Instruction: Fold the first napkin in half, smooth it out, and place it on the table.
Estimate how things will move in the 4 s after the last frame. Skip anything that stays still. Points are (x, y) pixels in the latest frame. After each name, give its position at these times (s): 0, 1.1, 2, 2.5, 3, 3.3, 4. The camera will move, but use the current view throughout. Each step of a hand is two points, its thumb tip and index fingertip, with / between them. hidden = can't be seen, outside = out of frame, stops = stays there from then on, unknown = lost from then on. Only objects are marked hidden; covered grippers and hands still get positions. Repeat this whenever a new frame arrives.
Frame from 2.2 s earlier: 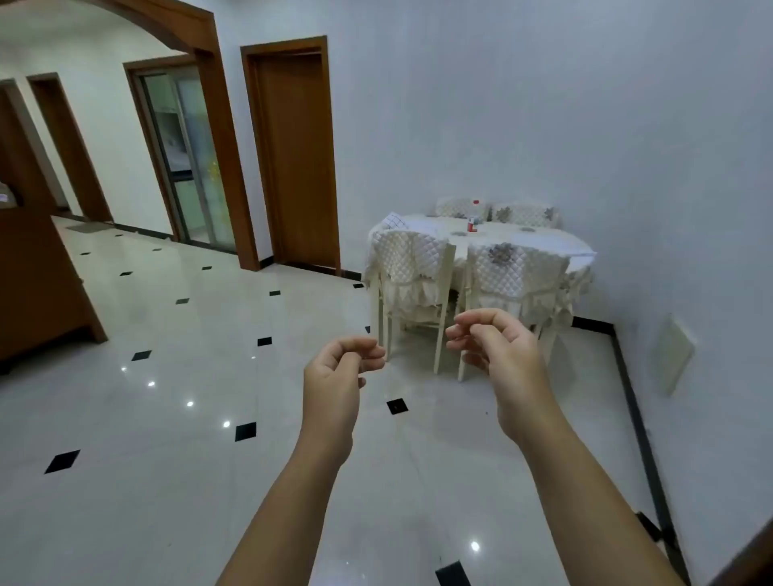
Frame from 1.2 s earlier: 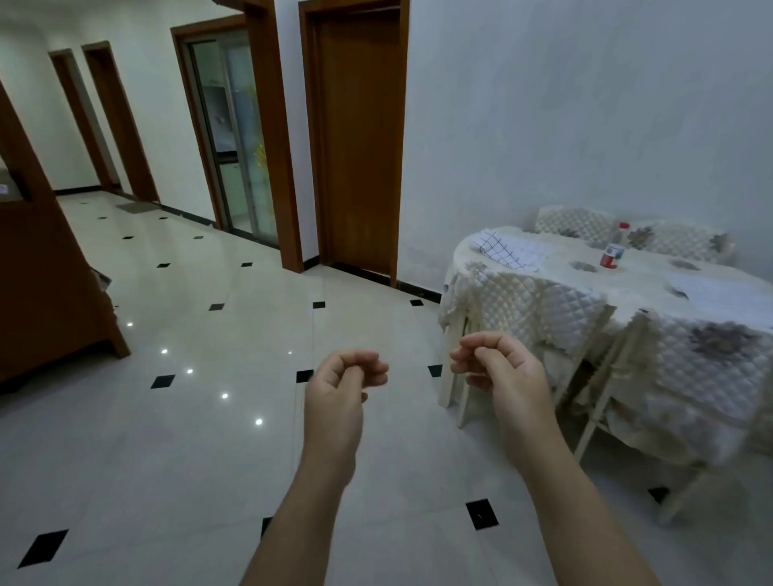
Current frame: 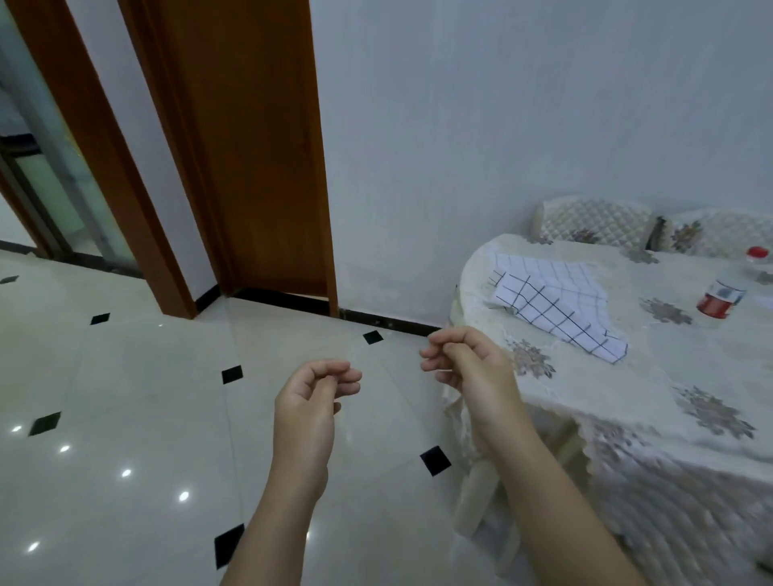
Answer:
white napkin with black grid: (557, 279) (557, 279) (557, 279) (543, 283) (557, 254) (567, 246) (557, 204)
left hand: (328, 375)/(351, 364) (485, 216)/(492, 211) (504, 266)/(514, 265) (508, 256)/(502, 255) (535, 211)/(531, 210) (540, 180)/(539, 182) (561, 109)/(559, 112)
right hand: (446, 348)/(428, 340) (529, 235)/(522, 223) (527, 247)/(524, 240) (507, 276)/(527, 276) (545, 230)/(582, 220) (575, 207)/(581, 207) (579, 142)/(574, 141)

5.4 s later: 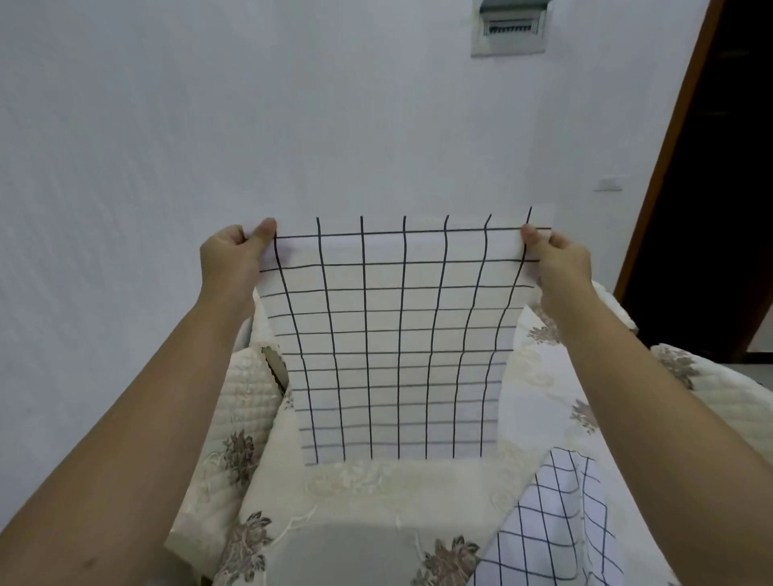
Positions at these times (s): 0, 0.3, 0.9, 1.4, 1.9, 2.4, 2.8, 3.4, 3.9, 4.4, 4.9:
white napkin with black grid: (393, 344) (386, 369) (382, 534) outside outside outside stops
left hand: (272, 219)/(255, 245) (259, 296)/(223, 328) (260, 536)/(248, 561) outside outside outside outside outside outside outside outside
right hand: (521, 225)/(526, 239) (520, 296)/(521, 309) (504, 557)/(509, 582) outside (464, 563)/(468, 577) (462, 563)/(463, 555) outside outside outside outside outside

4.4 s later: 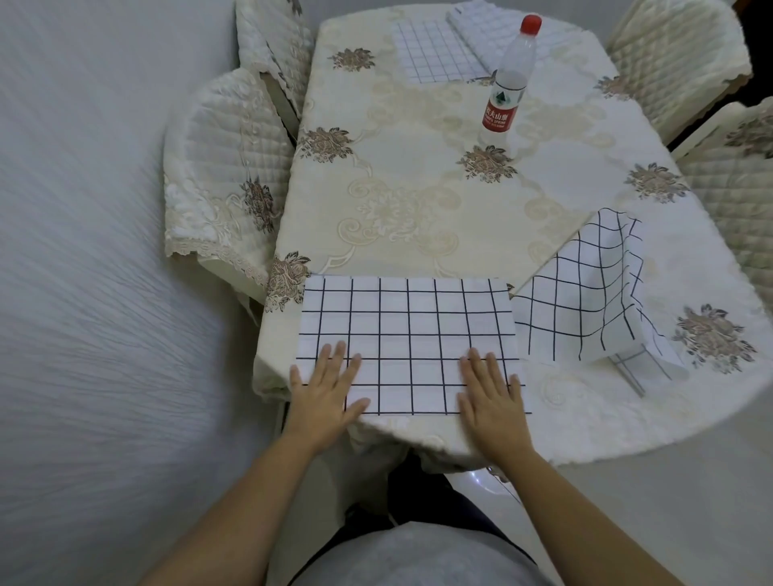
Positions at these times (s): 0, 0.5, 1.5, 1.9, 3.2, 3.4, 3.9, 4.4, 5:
white napkin with black grid: (409, 342) (409, 342) (411, 339) (402, 304) (365, 221) (378, 259) (382, 265) (386, 255) (386, 251)
left hand: (364, 385)/(349, 358) (402, 393)/(398, 361) (381, 407)/(406, 354) (365, 302)/(375, 302) (318, 228)/(320, 236) (313, 260)/(324, 258) (318, 293)/(311, 289) (315, 276)/(320, 272) (386, 293)/(387, 290)
right hand: (463, 387)/(468, 353) (413, 404)/(413, 369) (451, 429)/(432, 385) (419, 305)/(415, 303) (425, 194)/(413, 202) (438, 247)/(430, 264) (444, 297)/(445, 296) (450, 273)/(449, 273) (391, 295)/(394, 283)

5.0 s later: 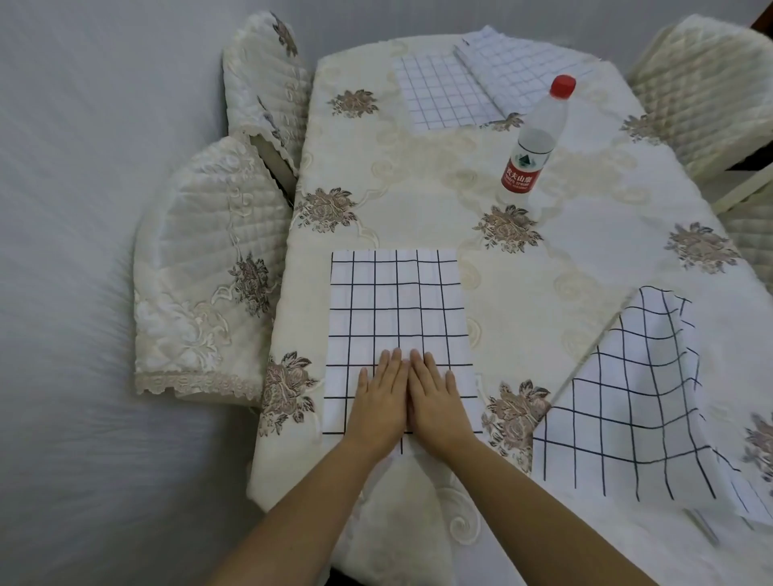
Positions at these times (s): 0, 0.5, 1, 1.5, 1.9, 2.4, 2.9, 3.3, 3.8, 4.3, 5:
left hand: (401, 406)/(400, 390) (399, 324)/(391, 318) (393, 284)/(386, 269) (356, 259)/(343, 243) (392, 264)/(385, 242) (346, 285)/(340, 271) (335, 303)/(324, 281) (391, 329)/(387, 301) (317, 352)/(307, 324) (360, 389)/(351, 360) (370, 415)/(370, 384)
right hand: (407, 407)/(409, 382) (409, 332)/(416, 315) (403, 274)/(409, 253) (453, 254)/(457, 234) (417, 263)/(416, 244) (440, 269)/(441, 259) (454, 293)/(457, 270) (403, 328)/(400, 312) (465, 333)/(469, 307) (427, 381)/(433, 347) (430, 409)/(434, 372)

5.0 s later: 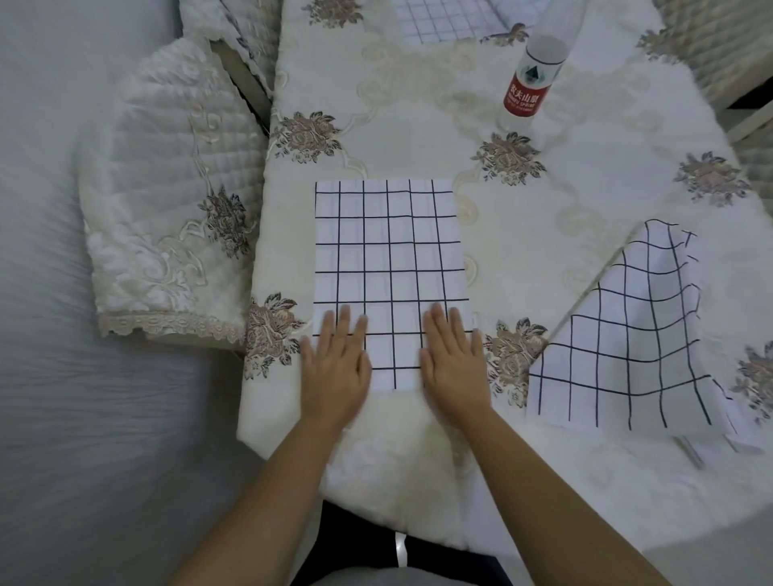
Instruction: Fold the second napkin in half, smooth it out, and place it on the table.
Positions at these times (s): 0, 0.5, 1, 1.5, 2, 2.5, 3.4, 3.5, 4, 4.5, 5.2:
white napkin with black grid: (630, 344) (630, 344) (630, 344) (630, 344) (619, 319) (536, 281) (621, 251) (616, 244) (572, 198) (657, 155) (745, 198)
left hand: (362, 356)/(361, 326) (350, 328)/(348, 306) (543, 345)/(541, 327) (732, 438)/(723, 367) (623, 327)/(618, 324) (530, 303)/(545, 280) outside outside outside outside outside
right hand: (424, 349)/(429, 311) (469, 327)/(465, 305) (593, 333)/(578, 312) (719, 393)/(721, 351) (686, 380)/(685, 358) (605, 372)/(603, 350) outside outside outside outside outside

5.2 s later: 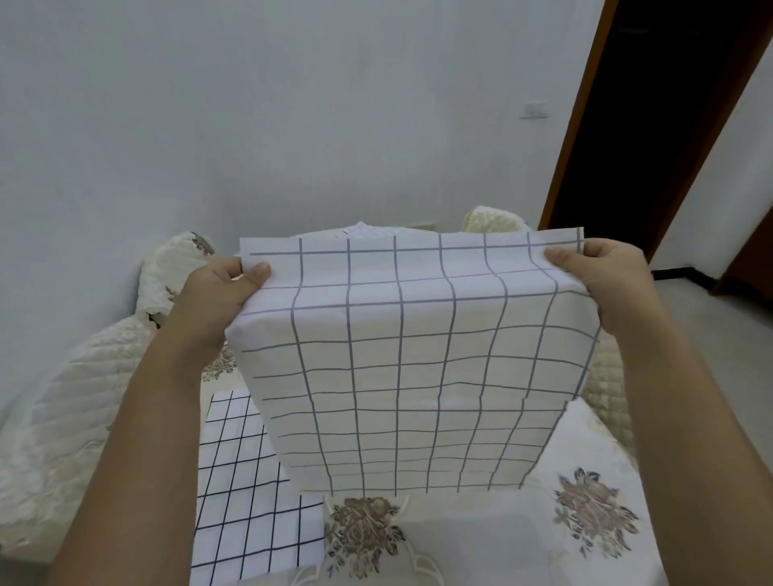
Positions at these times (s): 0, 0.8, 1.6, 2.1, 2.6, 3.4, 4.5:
white napkin with black grid: (411, 369) (408, 434) (409, 470) (414, 505) (417, 524) (419, 536) (419, 503)
left hand: (266, 261)/(276, 262) (285, 300)/(282, 313) (293, 389)/(294, 394) (297, 490)/(297, 495) (302, 567)/(297, 578) (308, 522)/(312, 530) (372, 428)/(373, 433)
right hand: (545, 246)/(550, 251) (504, 282)/(521, 293) (489, 375)/(497, 375) (519, 452)/(521, 459) (540, 527)/(546, 535) (526, 519)/(507, 521) (447, 490)/(457, 485)

